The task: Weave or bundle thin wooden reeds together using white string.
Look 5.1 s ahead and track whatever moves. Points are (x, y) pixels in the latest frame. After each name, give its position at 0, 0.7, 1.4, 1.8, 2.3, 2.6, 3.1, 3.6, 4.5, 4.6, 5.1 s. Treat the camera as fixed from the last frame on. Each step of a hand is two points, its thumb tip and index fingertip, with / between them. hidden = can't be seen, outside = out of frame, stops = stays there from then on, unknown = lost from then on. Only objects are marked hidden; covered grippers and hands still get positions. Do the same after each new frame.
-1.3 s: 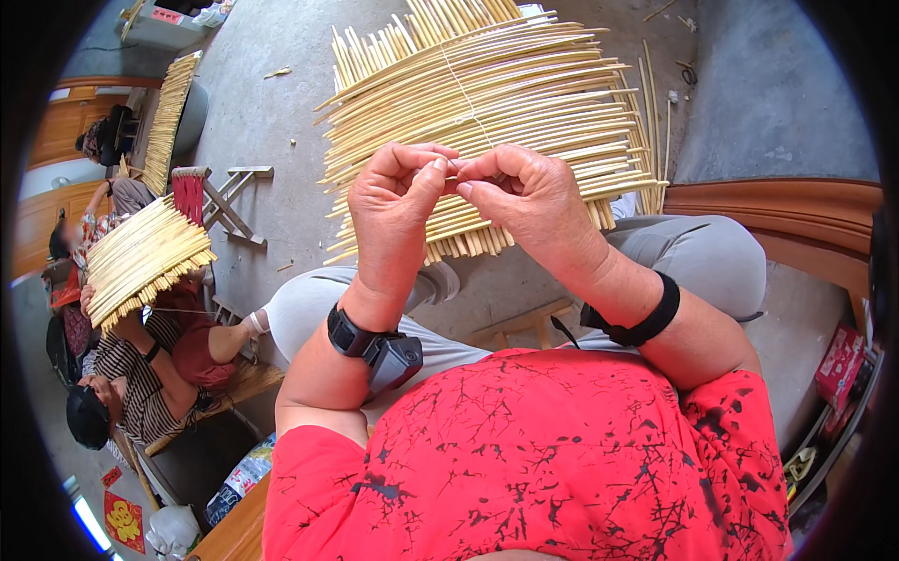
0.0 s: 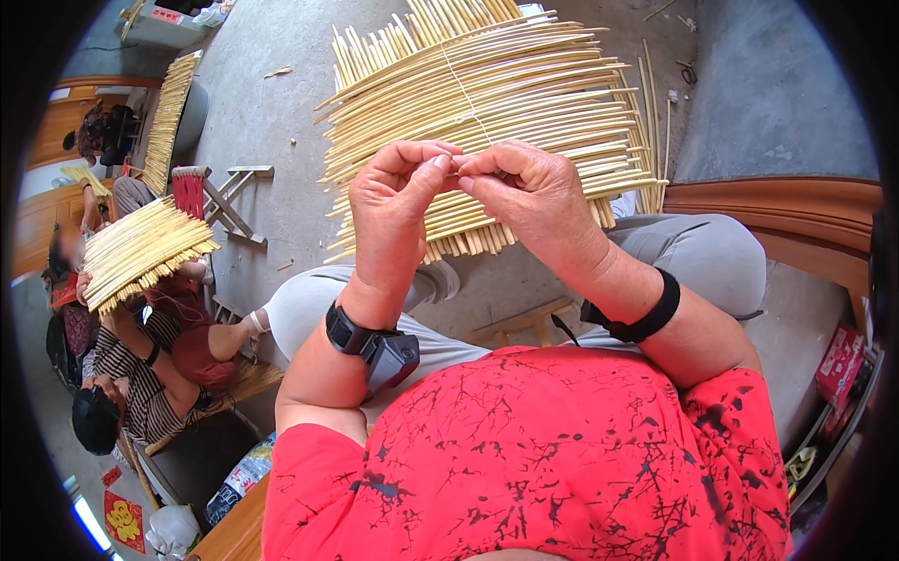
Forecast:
white string: (480, 123) (481, 125) (480, 127) (480, 127) (477, 128) (471, 148) (460, 139) (507, 142) (584, 112) (576, 98) (574, 83)
left hand: (439, 156)/(446, 152) (439, 156)/(446, 151) (436, 163)/(438, 160) (433, 157)/(437, 153) (437, 143)/(450, 151) (442, 145)/(456, 158) (300, 195)/(312, 200) (434, 213)/(428, 218) (419, 98)/(403, 69) (432, 84)/(413, 58) (452, 65)/(429, 46)
right hand: (469, 180)/(471, 171) (471, 178)/(476, 171) (482, 185)/(481, 185) (483, 186)/(478, 183) (502, 150)/(505, 149) (518, 125)/(523, 122) (583, 62)/(582, 61) (636, 41)/(630, 38) (712, 103)/(706, 106) (721, 95)/(717, 101) (720, 80)/(719, 81)

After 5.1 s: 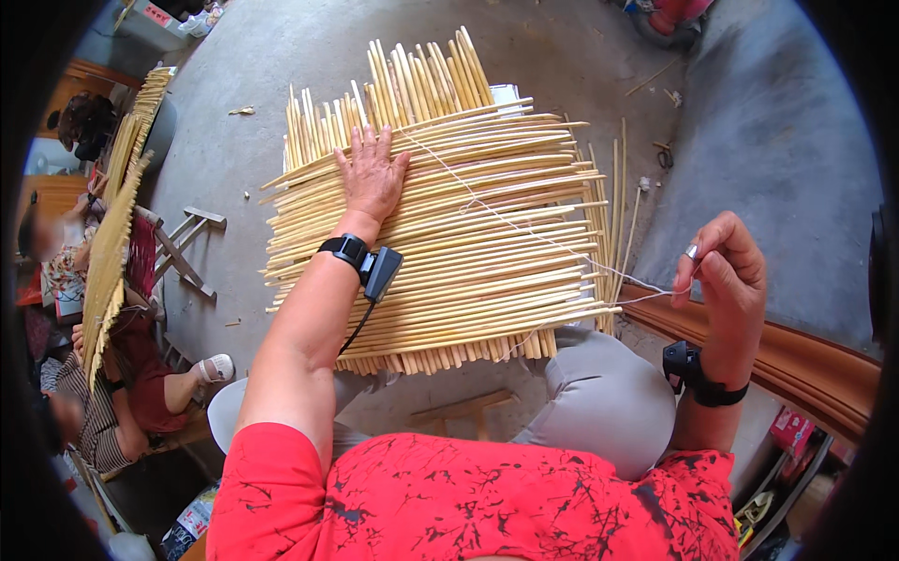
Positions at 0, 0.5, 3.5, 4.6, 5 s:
white string: (531, 233) (520, 230) (414, 262) (446, 252) (446, 252)
left hand: (408, 150)/(387, 123) (406, 150)/(386, 121) (415, 145)/(399, 121) (381, 147)/(375, 124) unknown
right hand: (706, 248)/(704, 248) (637, 245)/(635, 243) unknown

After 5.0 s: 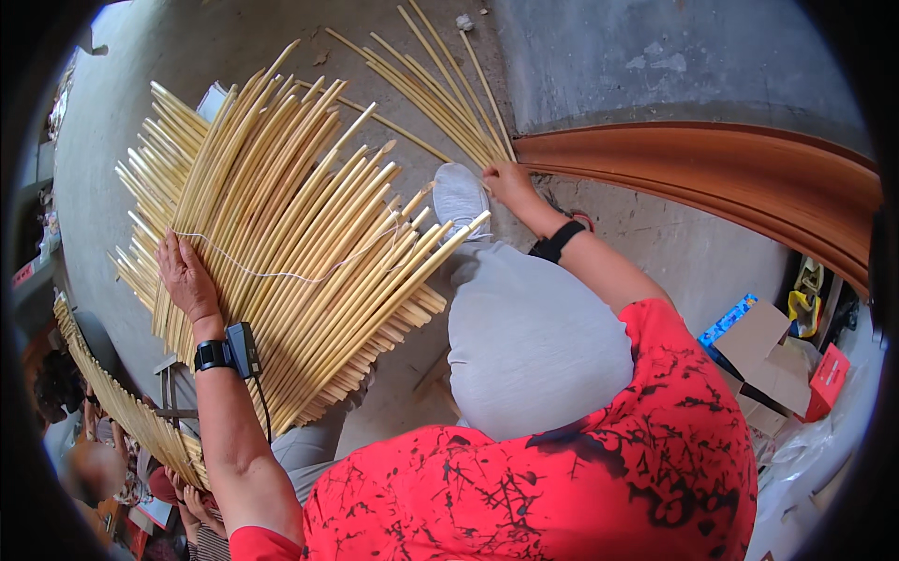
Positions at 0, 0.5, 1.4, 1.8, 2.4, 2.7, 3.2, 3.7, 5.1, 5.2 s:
long thin reed: hidden hidden (427, 91) (441, 89) (174, 112) (169, 364) (211, 364) (226, 335) (201, 173) (204, 173)
thicker reed with brownish end: hidden hidden (461, 106) (465, 106) (269, 115) (206, 409) (254, 401) (282, 382) (198, 467) (197, 465)
right hand: (485, 173)/(482, 172) (490, 152)/(489, 145) (484, 149)/(484, 146) (501, 158)/(506, 155) (557, 311)/(557, 269) (373, 497)/(367, 472) (317, 468)/(319, 451) (239, 472)/(228, 482) (181, 189)/(181, 186) (182, 189)/(181, 187)

